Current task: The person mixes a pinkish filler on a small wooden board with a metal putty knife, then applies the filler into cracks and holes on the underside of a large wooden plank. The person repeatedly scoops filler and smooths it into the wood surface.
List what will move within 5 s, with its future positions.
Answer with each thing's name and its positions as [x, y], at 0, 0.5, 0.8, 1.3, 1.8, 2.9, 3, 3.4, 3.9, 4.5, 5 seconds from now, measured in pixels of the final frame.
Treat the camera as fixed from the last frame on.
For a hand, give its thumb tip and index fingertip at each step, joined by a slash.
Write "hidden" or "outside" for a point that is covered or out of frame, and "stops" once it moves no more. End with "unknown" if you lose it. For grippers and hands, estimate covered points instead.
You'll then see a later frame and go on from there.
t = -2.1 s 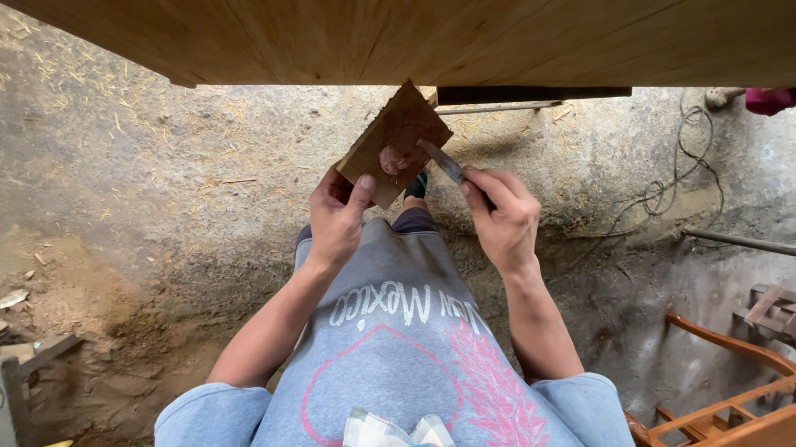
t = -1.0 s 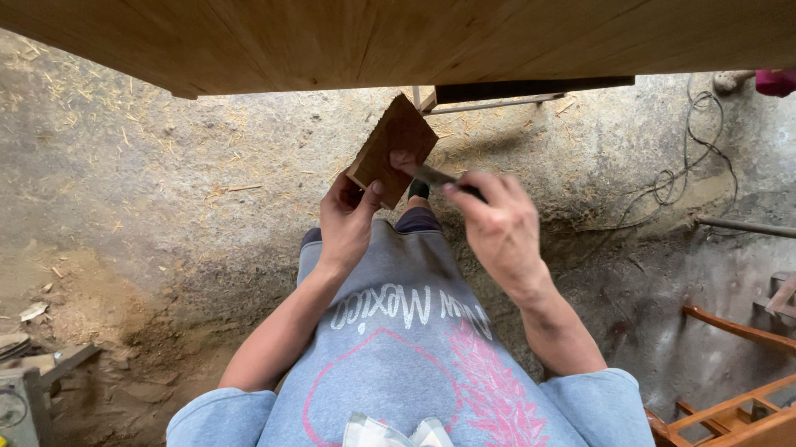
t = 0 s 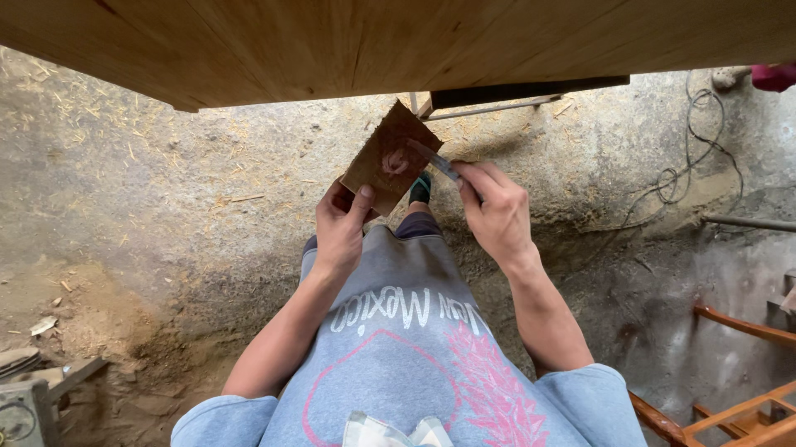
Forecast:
small wooden board with pink filler: [391, 159] [390, 160] [389, 154] [379, 173] [389, 185] [341, 201] [344, 198] [366, 196] [376, 195] stops
metal putty knife: [450, 171] [448, 177] [499, 153] [526, 211] [539, 186] [768, 75] [788, 64] outside outside outside [657, 105]
left hand: [366, 188]/[368, 175] [366, 185]/[370, 174] [359, 179]/[363, 173] [347, 190]/[357, 183] [353, 204]/[359, 189] [310, 228]/[313, 211] [312, 227]/[315, 210] [336, 220]/[340, 209] [348, 217]/[350, 202] [346, 212]/[346, 196] [345, 211]/[346, 193]
right hand: [466, 181]/[458, 170] [463, 186]/[449, 170] [508, 170]/[503, 160] [518, 208]/[526, 204] [544, 195]/[550, 188] [704, 67]/[761, 48] [718, 62]/[766, 47] [778, 59]/outside outside outside [645, 118]/[647, 112]

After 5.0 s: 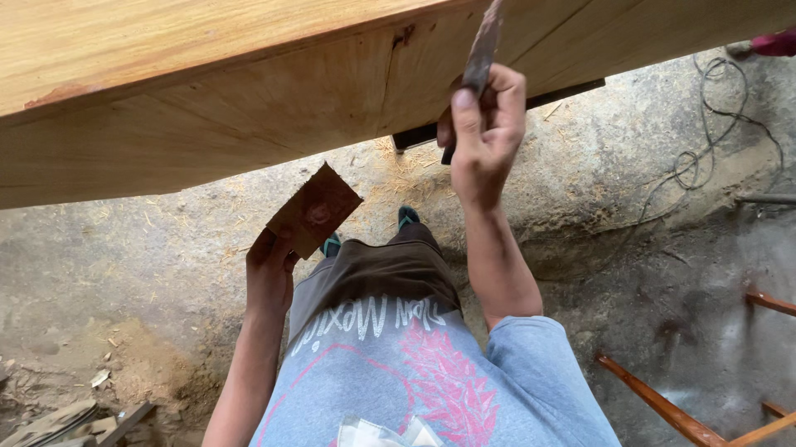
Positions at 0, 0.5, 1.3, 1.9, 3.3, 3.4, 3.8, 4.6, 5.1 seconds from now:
small wooden board with pink filler: [316, 210] [314, 207] [313, 208] [308, 209] [317, 204] [319, 204] [318, 204] [318, 207] [331, 200]
metal putty knife: [473, 79] [420, 83] [440, 83] [435, 83] [425, 123] [415, 129] [448, 109] [435, 122] [470, 108]
right hand: [464, 93]/[470, 87] [394, 78]/[396, 80] [415, 61]/[421, 53] [422, 63]/[428, 55] [385, 102]/[408, 55] [378, 108]/[402, 56] [405, 92]/[416, 51] [403, 117]/[425, 81] [464, 109]/[463, 107]

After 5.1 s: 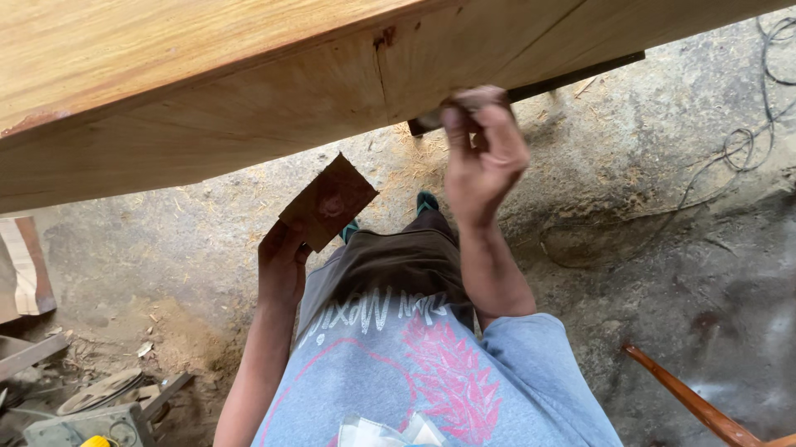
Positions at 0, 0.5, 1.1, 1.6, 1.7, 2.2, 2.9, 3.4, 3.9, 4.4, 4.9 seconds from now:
small wooden board with pink filler: [328, 201] [324, 201] [315, 192] [301, 202] [326, 203] [101, 81] [78, 76] stops
metal putty knife: [460, 109] [526, 91] [380, 222] [379, 250] [373, 251] [406, 217] [395, 200] [396, 227] [384, 216] [428, 190] [430, 192]
left hand: [297, 225]/[301, 211] [292, 226]/[298, 210] [285, 223]/[299, 205] [272, 236]/[288, 212] [295, 230]/[309, 222] [92, 154]/[138, 126] [247, 182]/[242, 184] [273, 169]/[275, 164] [286, 172]/[287, 156] [316, 152]/[309, 115] [327, 157]/[311, 112]
right hand: [453, 111]/[453, 108] [496, 100]/[504, 86] [384, 223]/[378, 221] [382, 250]/[378, 242] [376, 252]/[374, 245] [406, 217]/[408, 215] [398, 207]/[399, 192] [381, 224]/[383, 207] [373, 219]/[380, 208] [429, 197]/[430, 185] [428, 198]/[428, 186]

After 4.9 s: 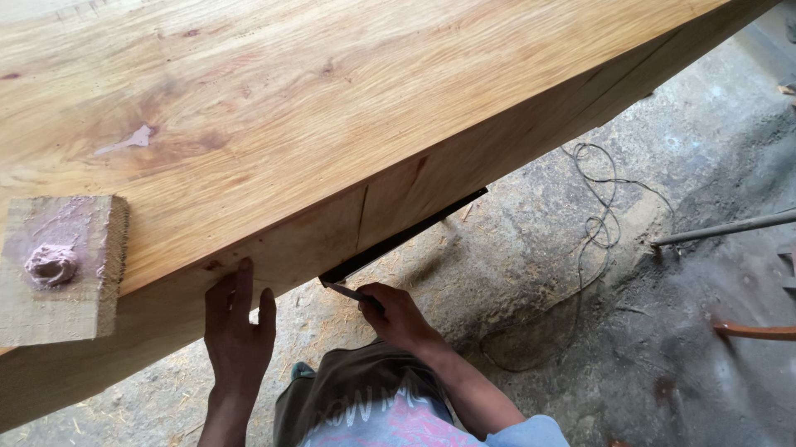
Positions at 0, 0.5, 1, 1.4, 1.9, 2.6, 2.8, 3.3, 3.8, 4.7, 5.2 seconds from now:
metal putty knife: [362, 298] [353, 313] [359, 314] [355, 315] [353, 294] [300, 279] [292, 276] [289, 269] [291, 263] [279, 257] [278, 257]
left hand: [268, 294]/[249, 261] [267, 291]/[252, 259] [266, 289]/[250, 257] [265, 290]/[250, 258] [264, 296]/[247, 264] [237, 300]/[210, 278] [238, 297]/[214, 272] [234, 297]/[211, 279] [233, 295]/[214, 280] [234, 290]/[213, 279] [225, 290]/[202, 274]
right hand: [362, 303]/[358, 294] [356, 321]/[352, 310] [360, 322]/[359, 310] [358, 323]/[356, 311] [362, 307]/[356, 288] [316, 285]/[302, 274] [310, 283]/[293, 270] [307, 274]/[288, 264] [308, 267]/[289, 257] [296, 261]/[276, 257] [302, 257]/[275, 254]

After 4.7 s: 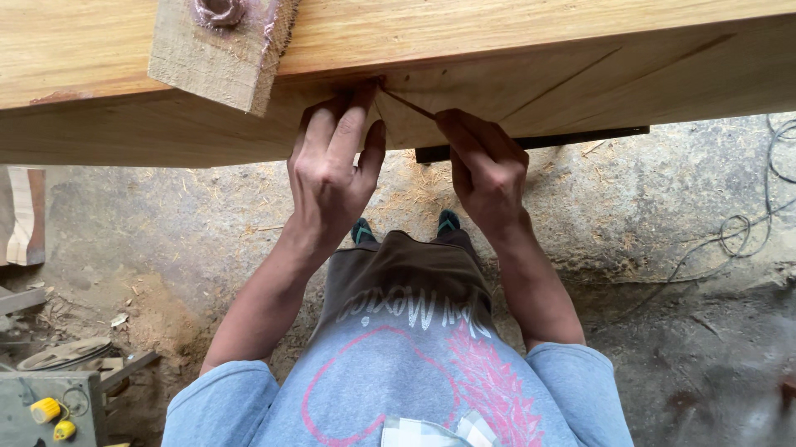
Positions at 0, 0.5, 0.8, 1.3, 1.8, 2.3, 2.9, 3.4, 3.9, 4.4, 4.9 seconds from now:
metal putty knife: [438, 119] [436, 117] [436, 115] [435, 114] [439, 118] [437, 126] [460, 136] [465, 139] [466, 144] [429, 79] [312, 29]
left hand: [374, 130]/[363, 105] [364, 125]/[356, 92] [368, 116]/[362, 90] [356, 106]/[356, 100] [382, 139]/[370, 132] [374, 122]/[363, 108] [383, 124]/[374, 120] [372, 122]/[368, 113] [377, 119]/[372, 112] [395, 120]/[388, 99] [394, 128]/[391, 83]
right hand: [451, 133]/[438, 116] [458, 132]/[439, 113] [456, 130]/[438, 115] [453, 130]/[438, 110] [458, 129]/[443, 112] [457, 139]/[440, 122] [471, 147]/[462, 129] [473, 147]/[468, 132] [474, 153]/[473, 136] [456, 90]/[440, 73] [347, 45]/[317, 24]

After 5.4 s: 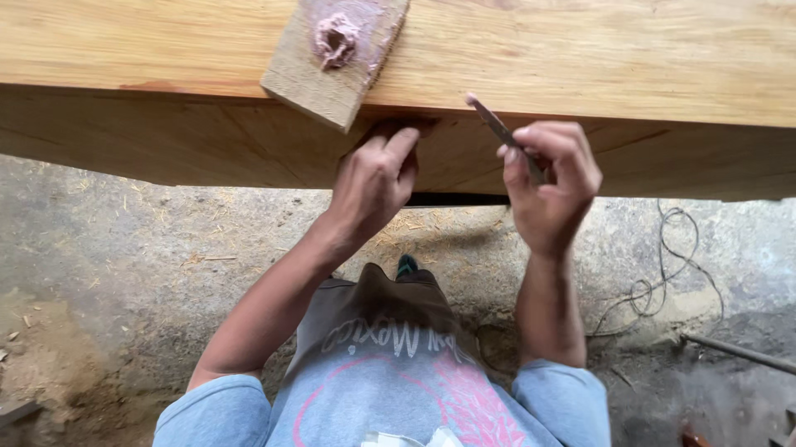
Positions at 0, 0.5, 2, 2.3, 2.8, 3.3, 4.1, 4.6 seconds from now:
metal putty knife: [510, 139] [459, 157] [427, 166] [422, 160] [427, 162] [423, 159] [435, 156] [430, 161]
left hand: [405, 156]/[415, 129] [391, 155]/[412, 134] [393, 146]/[408, 132] stops
right hand: [505, 139]/[510, 127] [465, 168]/[463, 154] [424, 176]/[427, 163] [412, 172]/[425, 159] [419, 170]/[429, 156] [412, 163]/[423, 153] [426, 167]/[435, 155] [428, 170]/[432, 155]

